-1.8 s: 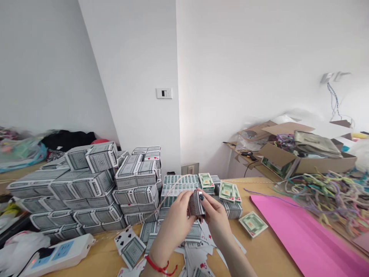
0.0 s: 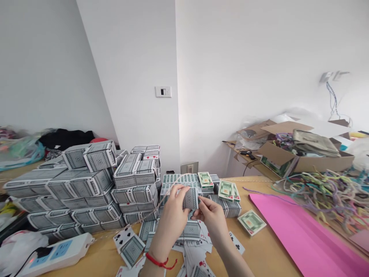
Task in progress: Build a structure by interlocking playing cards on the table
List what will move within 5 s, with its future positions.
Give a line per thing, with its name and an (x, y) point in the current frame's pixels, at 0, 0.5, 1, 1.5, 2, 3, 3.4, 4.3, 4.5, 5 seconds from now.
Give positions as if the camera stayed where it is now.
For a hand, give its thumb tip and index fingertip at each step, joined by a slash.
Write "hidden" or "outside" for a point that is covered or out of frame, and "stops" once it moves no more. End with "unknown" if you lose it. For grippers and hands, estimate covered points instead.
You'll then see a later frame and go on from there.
folded playing-card module: (191, 199) (191, 197) (191, 201) (191, 210) (201, 198) (194, 214) (194, 214) (194, 214) hidden hidden
red diamond playing card: hidden hidden hidden hidden (206, 225) (206, 225) (202, 227) (205, 219) (201, 217) (199, 213)
left hand: (182, 209)/(192, 190) (185, 209)/(191, 189) (195, 198)/(188, 197) (191, 193)/(184, 210) (171, 194)/(172, 194) (170, 227)/(176, 222) (175, 241)/(183, 224) (174, 221)/(183, 204) (177, 219)/(185, 201) (177, 220)/(183, 199)
right hand: (199, 198)/(192, 197) (194, 203)/(192, 196) (193, 208)/(195, 206) (195, 214)/(202, 220) (208, 201)/(204, 205) (212, 233)/(211, 227) (211, 238)/(209, 229) (213, 219)/(214, 220) (207, 211)/(204, 211) (206, 208)/(199, 207)

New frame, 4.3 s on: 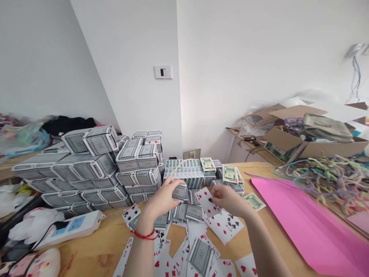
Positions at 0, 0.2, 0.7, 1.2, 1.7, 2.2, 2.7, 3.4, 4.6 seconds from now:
folded playing-card module: (180, 192) (180, 190) (178, 189) (181, 189) (181, 192) (181, 193) (183, 196) (187, 198) (186, 188)
red diamond playing card: (206, 201) (203, 199) (201, 195) (202, 202) (200, 196) (200, 196) (200, 198) (199, 198) (197, 189)
left hand: (177, 202)/(185, 187) (179, 200)/(187, 184) (179, 201)/(185, 183) (183, 200)/(189, 180) (185, 203)/(190, 184) (185, 204)/(191, 185) (187, 207)/(193, 188) (193, 210)/(197, 190) (189, 198)/(194, 178)
right hand: (214, 200)/(214, 202) (208, 193)/(205, 194) (207, 190)/(201, 190) (201, 199)/(200, 196) (208, 205)/(200, 197) (207, 204)/(199, 196) (211, 206)/(199, 199) (207, 207)/(193, 189) (200, 188)/(195, 184)

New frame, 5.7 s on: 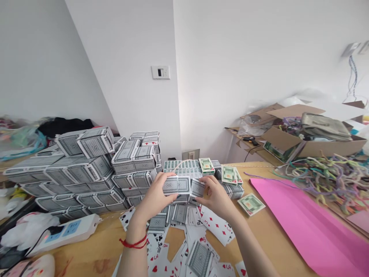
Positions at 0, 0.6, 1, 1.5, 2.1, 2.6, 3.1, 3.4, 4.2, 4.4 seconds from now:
folded playing-card module: (198, 189) (197, 187) (195, 189) (198, 188) (194, 194) (195, 207) (187, 210) (187, 210) (178, 206) (179, 208)
red diamond playing card: (177, 185) (178, 185) (183, 188) (184, 186) (179, 192) (181, 202) (172, 209) (173, 209) (169, 205) (169, 206)
red diamond playing card: hidden hidden hidden hidden hidden hidden (217, 223) (217, 222) (213, 208) (210, 209)
left hand: (174, 192)/(176, 176) (176, 193)/(179, 178) (185, 198)/(188, 182) (191, 193)/(190, 173) (185, 192)/(182, 177) (185, 204)/(181, 197) (181, 216)/(173, 206) (181, 216)/(173, 204) (172, 213)/(165, 202) (172, 213)/(165, 203)
right hand: (198, 198)/(199, 184) (200, 197)/(198, 181) (198, 199)/(195, 183) (201, 199)/(197, 182) (205, 187)/(201, 190) (205, 200)/(202, 205) (220, 234)/(220, 218) (220, 228)/(223, 226) (218, 207)/(219, 213) (215, 209)/(217, 214)

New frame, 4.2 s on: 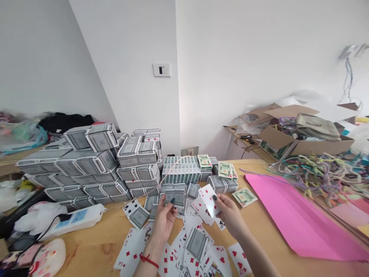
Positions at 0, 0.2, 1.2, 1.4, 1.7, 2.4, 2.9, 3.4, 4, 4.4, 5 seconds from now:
folded playing-card module: (178, 198) (178, 200) (179, 200) (180, 200) (182, 199) (188, 202) (188, 203) (191, 202) (193, 205) (191, 199) (193, 205)
red diamond playing card: (169, 197) (169, 198) (170, 197) (170, 197) (169, 195) (174, 198) (174, 198) (177, 198) (179, 201) (175, 197) (180, 200)
red diamond playing card: (209, 199) (207, 200) (198, 202) (198, 202) (198, 203) (201, 207) (200, 207) (203, 206) (204, 208) (202, 199) (207, 208)
left hand: (172, 204)/(165, 195) (172, 204)/(166, 195) (172, 203)/(165, 192) (172, 203)/(164, 192) (174, 202)/(166, 193) (182, 205)/(176, 199) (181, 206)/(175, 198) (181, 205)/(178, 203) (185, 208)/(184, 209) (181, 204)/(179, 206) (184, 207)/(182, 203)
right hand: (214, 198)/(215, 204) (212, 199)/(213, 204) (198, 208)/(197, 192) (199, 208)/(195, 192) (202, 210)/(195, 194) (205, 212)/(197, 197) (205, 211)/(198, 198) (205, 210)/(200, 196) (204, 211)/(200, 197) (203, 204)/(203, 193) (204, 207)/(203, 210)

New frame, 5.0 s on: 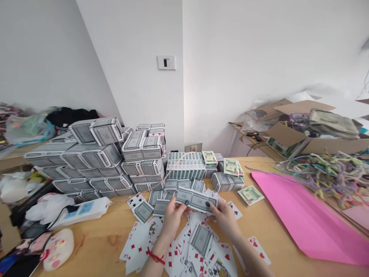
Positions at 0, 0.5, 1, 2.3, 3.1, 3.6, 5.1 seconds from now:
folded playing-card module: (197, 201) (198, 202) (198, 205) (198, 211) (193, 206) (183, 199) (185, 201)
red diamond playing card: (183, 195) (184, 197) (184, 203) (185, 215) (181, 199) (171, 197) (176, 196)
red diamond playing card: (212, 205) (212, 206) (211, 207) (208, 210) (202, 212) (191, 200) (195, 208)
gray-backed playing card: (201, 239) (201, 239) (201, 239) (201, 239) (201, 239) (199, 237) (212, 201)
left hand: (188, 202)/(185, 198) (193, 206)/(188, 201) (191, 208)/(186, 196) (195, 213)/(196, 220) (191, 205)/(183, 189) (181, 198)/(175, 187) (188, 201)/(176, 188)
right hand: (208, 203)/(207, 206) (206, 206)/(210, 207) (208, 207)/(210, 208) (208, 209)/(204, 211) (205, 216)/(198, 208) (203, 254)/(197, 214) (216, 203)/(213, 198)

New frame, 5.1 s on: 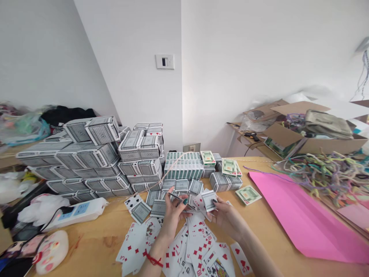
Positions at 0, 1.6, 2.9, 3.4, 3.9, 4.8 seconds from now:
folded playing-card module: (183, 201) (192, 201) stops
gray-backed playing card: (210, 201) (199, 213) (199, 214) (198, 214) (196, 213) (198, 208)
left hand: (186, 201)/(174, 188) (185, 203)/(188, 195) (186, 205)/(188, 194) (188, 207)/(190, 196) (188, 205)/(186, 192) (197, 215)/(194, 199)
right hand: (214, 203)/(211, 198) (208, 206)/(205, 206) (196, 229)/(201, 200) (198, 227)/(197, 206) (201, 225)/(199, 201) (206, 215)/(204, 197)

